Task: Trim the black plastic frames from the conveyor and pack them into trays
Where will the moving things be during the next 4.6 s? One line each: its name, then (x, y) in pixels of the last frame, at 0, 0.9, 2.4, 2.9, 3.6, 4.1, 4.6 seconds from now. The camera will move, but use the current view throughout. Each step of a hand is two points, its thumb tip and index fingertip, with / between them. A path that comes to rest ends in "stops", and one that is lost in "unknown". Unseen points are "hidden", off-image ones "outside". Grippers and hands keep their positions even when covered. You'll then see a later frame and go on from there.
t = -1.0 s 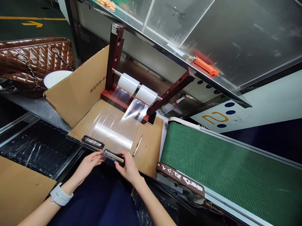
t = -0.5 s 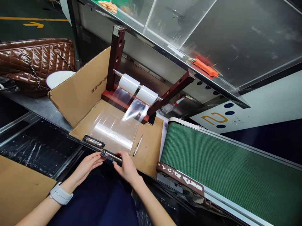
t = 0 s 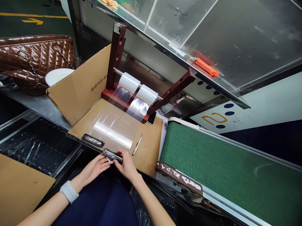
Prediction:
black plastic frame: (112, 156) (114, 150) (115, 151) (116, 149) (115, 150) stops
silver utility knife: (137, 145) (137, 145) (137, 145) (143, 150) (151, 158) stops
left hand: (104, 155)/(108, 153) (99, 158)/(102, 156) unknown
right hand: (116, 161)/(116, 153) (119, 155)/(118, 147) (120, 157)/(123, 150) (143, 149)/(141, 154) (116, 158)/(122, 145) (118, 159)/(122, 146) (122, 161)/(127, 147)

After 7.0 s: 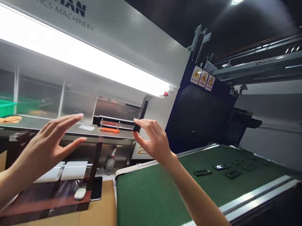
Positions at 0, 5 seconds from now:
black plastic frame: (117, 124) outside
right hand: (136, 131)/(133, 121) outside

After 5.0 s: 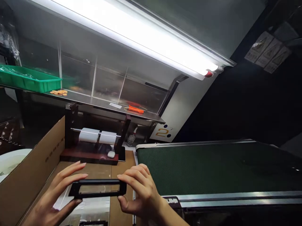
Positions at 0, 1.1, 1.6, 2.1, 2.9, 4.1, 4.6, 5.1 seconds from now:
black plastic frame: (98, 188) (82, 217) (77, 191) (67, 192) (82, 192) outside (66, 212) (71, 188)
silver utility knife: hidden (136, 197) (131, 193) (108, 193) (122, 207) (118, 189) stops
right hand: (120, 195)/(119, 177) (104, 215)/(96, 218) (131, 196)/(129, 192) (117, 204)/(110, 192) (119, 224)/(111, 204) outside/(94, 209) (74, 217)/(76, 206) (82, 193)/(84, 182)

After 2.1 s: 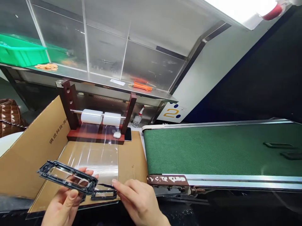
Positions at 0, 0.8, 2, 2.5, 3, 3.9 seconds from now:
black plastic frame: (68, 177) (82, 179) (91, 212) (79, 185) (74, 172) (76, 182)
silver utility knife: (109, 186) (126, 201) (126, 167) stops
left hand: (76, 183)/(79, 170) (90, 185)/(91, 169) (86, 202)/(95, 214) (64, 166)/(71, 169) (65, 168)/(72, 172) (65, 167)/(73, 171)
right hand: (122, 192)/(113, 180) (125, 215)/(116, 192) (104, 203)/(101, 188) (87, 189)/(87, 181) (86, 176)/(87, 166) (84, 186)/(86, 178)

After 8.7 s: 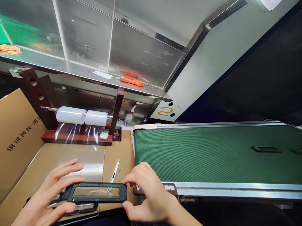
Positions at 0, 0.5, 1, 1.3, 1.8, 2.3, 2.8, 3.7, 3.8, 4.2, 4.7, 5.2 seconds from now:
black plastic frame: (96, 192) (81, 203) (70, 183) (64, 173) (72, 181) (80, 186) (96, 182) (92, 185) (92, 185) (93, 187) (102, 179) (109, 181)
silver utility knife: (113, 175) (113, 175) (113, 176) (117, 167) (122, 186) (129, 192) (153, 198) (142, 202) (142, 202) (140, 201) (143, 198) (127, 200)
left hand: (69, 200)/(80, 179) (82, 210)/(97, 187) unknown
right hand: (123, 201)/(124, 186) (103, 208)/(95, 221) (113, 175)/(114, 177) (117, 175)/(114, 169) (132, 192)/(124, 179) (139, 197)/(129, 184) (153, 204)/(134, 187) (152, 207)/(139, 195) (152, 207)/(139, 194) (151, 205)/(139, 192) (149, 202)/(140, 186) (125, 193)/(118, 190)

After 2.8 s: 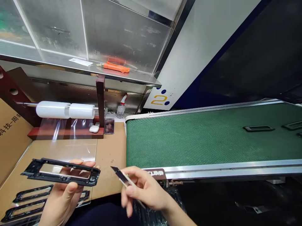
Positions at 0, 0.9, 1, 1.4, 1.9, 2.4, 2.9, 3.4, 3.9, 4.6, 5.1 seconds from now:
black plastic frame: (61, 171) (60, 174) (60, 175) (60, 176) (73, 168) (83, 170) (76, 174) (61, 177) (75, 174) (14, 207) outside
silver utility knife: (126, 182) (115, 187) (114, 187) (114, 186) (117, 183) (101, 186) (112, 163) (105, 177) (115, 165) (112, 151) (109, 157)
right hand: (125, 188)/(111, 173) (125, 191)/(114, 180) (125, 191)/(114, 179) (125, 189)/(114, 178) (122, 186)/(115, 172) (97, 180)/(91, 177) (104, 163)/(98, 164) (96, 178)/(89, 175) (101, 171)/(99, 176) (111, 154)/(110, 151) outside/(69, 218)

